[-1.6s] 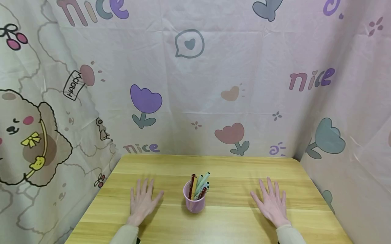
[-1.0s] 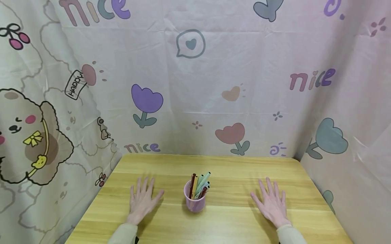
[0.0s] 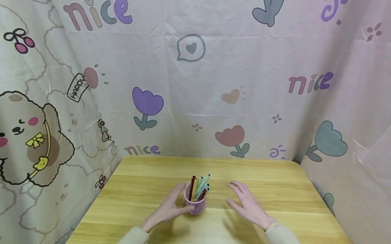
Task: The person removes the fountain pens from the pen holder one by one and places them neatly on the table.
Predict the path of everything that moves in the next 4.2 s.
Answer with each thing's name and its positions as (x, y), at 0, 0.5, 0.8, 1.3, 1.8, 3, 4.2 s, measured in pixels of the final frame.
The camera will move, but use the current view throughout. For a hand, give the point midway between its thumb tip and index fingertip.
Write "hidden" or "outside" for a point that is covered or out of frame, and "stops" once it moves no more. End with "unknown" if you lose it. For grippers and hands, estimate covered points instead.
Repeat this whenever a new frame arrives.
dark red fountain pen: (202, 196) (202, 196) (202, 196) (201, 195) (202, 195) (209, 186) (228, 184)
right hand: (224, 194) (207, 197) (203, 195) (197, 196) (198, 196) (215, 180) (233, 174)

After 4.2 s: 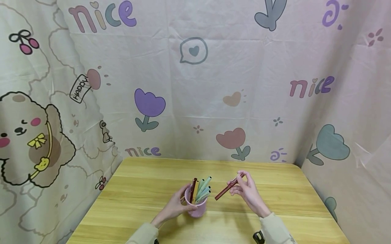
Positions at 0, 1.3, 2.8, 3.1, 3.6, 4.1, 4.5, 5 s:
dark red fountain pen: (230, 186) (234, 202) (232, 204) stops
right hand: (234, 177) (229, 198) stops

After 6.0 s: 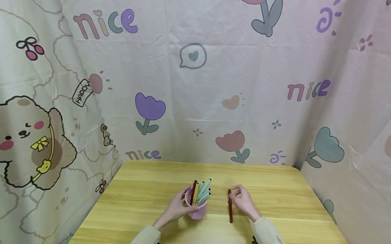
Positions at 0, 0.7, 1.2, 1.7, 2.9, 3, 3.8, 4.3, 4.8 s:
mint green fountain pen: (203, 200) (203, 200) (203, 200) (203, 200) (202, 200) (202, 200) (202, 200) (205, 198) (211, 194)
right hand: (228, 195) (222, 198) (218, 200) (210, 201) (204, 200) (203, 200) (204, 200) (209, 196) (216, 192)

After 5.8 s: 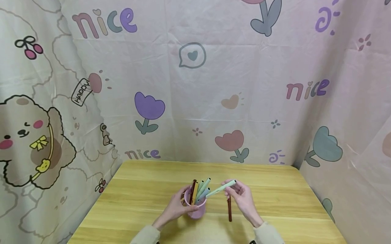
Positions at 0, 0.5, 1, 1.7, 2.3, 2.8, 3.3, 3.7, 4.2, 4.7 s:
mint green fountain pen: (221, 189) (233, 188) (236, 190) (242, 199) (239, 205) (235, 206) stops
right hand: (222, 187) (233, 185) (233, 191) (239, 195) (234, 203) stops

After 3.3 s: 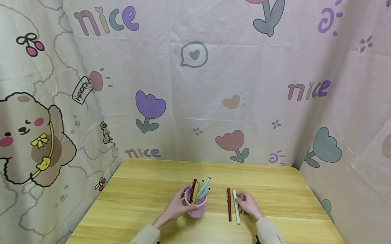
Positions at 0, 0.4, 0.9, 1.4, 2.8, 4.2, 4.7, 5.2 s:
right hand: (232, 200) (233, 202) (232, 201) (232, 201) (232, 201) (236, 196) (230, 197) (221, 197)

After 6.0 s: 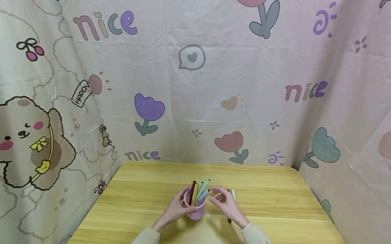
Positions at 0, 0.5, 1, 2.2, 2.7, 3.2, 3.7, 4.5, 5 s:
light blue fountain pen: (202, 198) (202, 198) (202, 198) (205, 196) (210, 191) (218, 187) (227, 188) (237, 194) (244, 203)
right hand: (206, 197) (203, 196) (201, 197) (205, 193) (212, 188) (219, 184) (229, 185) (236, 189) (239, 195)

